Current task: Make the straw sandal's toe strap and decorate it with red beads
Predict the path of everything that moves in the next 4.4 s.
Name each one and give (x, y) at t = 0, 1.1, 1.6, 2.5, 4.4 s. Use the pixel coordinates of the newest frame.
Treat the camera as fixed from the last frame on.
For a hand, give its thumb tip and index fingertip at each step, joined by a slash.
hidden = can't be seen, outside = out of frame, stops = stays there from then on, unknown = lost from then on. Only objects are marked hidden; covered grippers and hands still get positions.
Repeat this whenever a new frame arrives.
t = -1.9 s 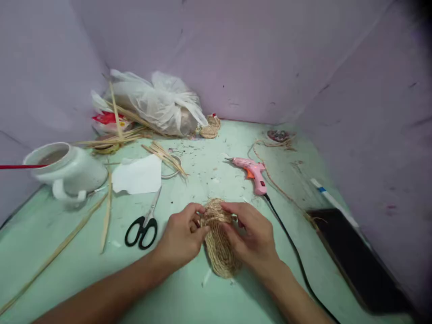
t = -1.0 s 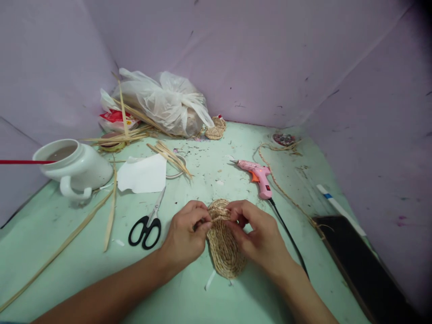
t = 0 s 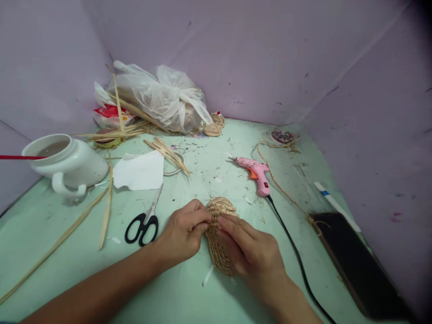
woven straw sandal: (221, 238) (221, 239) (223, 238) (232, 238) (222, 238)
left hand: (205, 224)/(212, 230) (207, 222)/(212, 228) (203, 228)/(212, 221) (226, 215)/(237, 206) unknown
right hand: (227, 233)/(215, 222) (223, 226)/(219, 238) (231, 243)/(231, 224) (233, 241)/(234, 233) (234, 217)/(232, 214)

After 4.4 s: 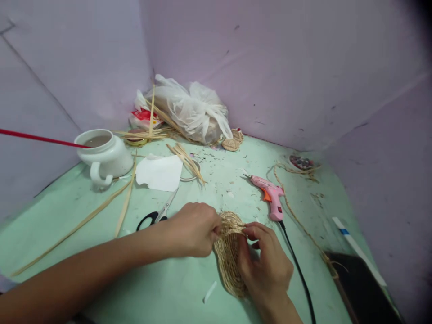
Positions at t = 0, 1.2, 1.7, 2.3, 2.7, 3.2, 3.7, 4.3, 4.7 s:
woven straw sandal: (231, 254) (248, 257) (247, 258) (243, 275) (240, 295) (235, 300) (238, 301) (230, 279) (229, 242)
right hand: (245, 236)/(244, 232) (252, 238)/(251, 232) (250, 239)/(248, 235) (247, 256)/(245, 253) (237, 288)/(234, 254) (238, 285)/(236, 266) (239, 281)/(235, 265) (239, 257)/(240, 226) (254, 235)/(253, 233)

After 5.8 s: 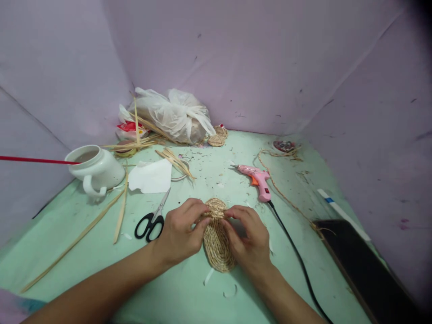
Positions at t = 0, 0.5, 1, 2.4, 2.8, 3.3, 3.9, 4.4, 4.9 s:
woven straw sandal: (217, 236) (219, 237) (215, 237) (228, 231) (226, 232) (222, 236) (223, 232) (234, 232) (227, 226)
left hand: (206, 219)/(211, 213) (204, 218)/(211, 217) (205, 202)/(205, 184) (221, 206)/(229, 204) (220, 210)/(231, 206) (218, 210)/(230, 205) (215, 214)/(227, 202) (233, 224)/(244, 223) (216, 218)/(228, 220)
right hand: (228, 220)/(226, 216) (228, 219)/(223, 213) (226, 212)/(230, 190) (233, 213)/(230, 207) (235, 213)/(229, 209) (232, 215)/(225, 210) (232, 222)/(239, 202) (232, 235)/(238, 238) (232, 235)/(232, 234)

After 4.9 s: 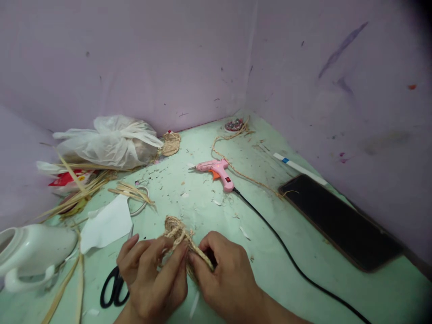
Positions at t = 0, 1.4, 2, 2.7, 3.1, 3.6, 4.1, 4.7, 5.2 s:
woven straw sandal: (189, 249) (183, 256) (189, 254) (190, 251) (190, 251) (192, 252) (191, 258) (190, 253) (184, 254)
left hand: (176, 245)/(184, 244) (176, 246)/(179, 247) (179, 252)/(182, 243) (182, 251)/(188, 256) (176, 255)/(180, 261) (173, 253)/(179, 262) (174, 252)/(179, 260) (169, 249)/(173, 259) (158, 238)/(165, 224)
right hand: (198, 255)/(198, 254) (196, 249)/(184, 246) (186, 245)/(193, 242) (185, 243)/(192, 243) (182, 247)/(191, 246) (189, 235)/(188, 237) (188, 231)/(176, 229) (190, 229)/(179, 229) (188, 225)/(182, 225)

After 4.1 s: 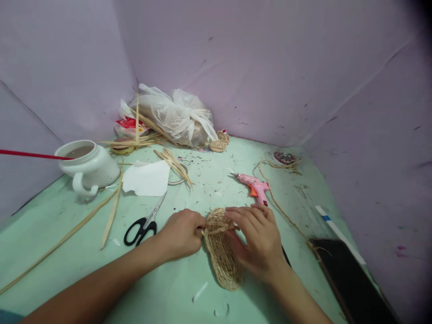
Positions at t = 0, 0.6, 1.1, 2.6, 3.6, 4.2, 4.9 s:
woven straw sandal: (221, 248) (222, 244) (221, 242) (225, 243) (223, 238) (221, 238) (229, 235)
left hand: (198, 233)/(200, 243) (196, 228)/(197, 239) (197, 214)/(205, 206) (212, 221)/(219, 218) (206, 216)/(208, 209) (205, 219)/(206, 214) (208, 213)/(203, 200)
right hand: (231, 225)/(224, 218) (234, 224)/(225, 219) (233, 220)/(227, 217) (228, 224)/(223, 222) (229, 228)/(230, 210) (226, 236)/(231, 213) (234, 224)/(235, 210)

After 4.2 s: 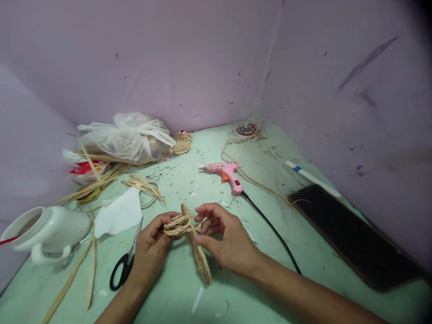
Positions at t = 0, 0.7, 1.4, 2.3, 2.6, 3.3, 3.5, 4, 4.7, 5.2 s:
woven straw sandal: (194, 243) (204, 236) (197, 242) (203, 241) (202, 243) (193, 243) (190, 252) (184, 255) (187, 265) (189, 266)
left hand: (177, 231)/(176, 225) (174, 225)/(168, 214) (179, 233)/(177, 222) (184, 238)/(182, 231) (187, 236)/(187, 234) (180, 233)/(179, 226) (178, 238)/(180, 230) (171, 240)/(172, 230) (179, 244)/(178, 240) (180, 242)/(179, 238)
right hand: (196, 240)/(195, 214) (204, 223)/(205, 207) (196, 226)/(203, 210) (207, 226)/(205, 218) (206, 225)/(205, 224) (201, 227)/(200, 218) (210, 216)/(208, 214) (195, 229)/(197, 212) (189, 240)/(195, 215) (190, 238)/(195, 216)

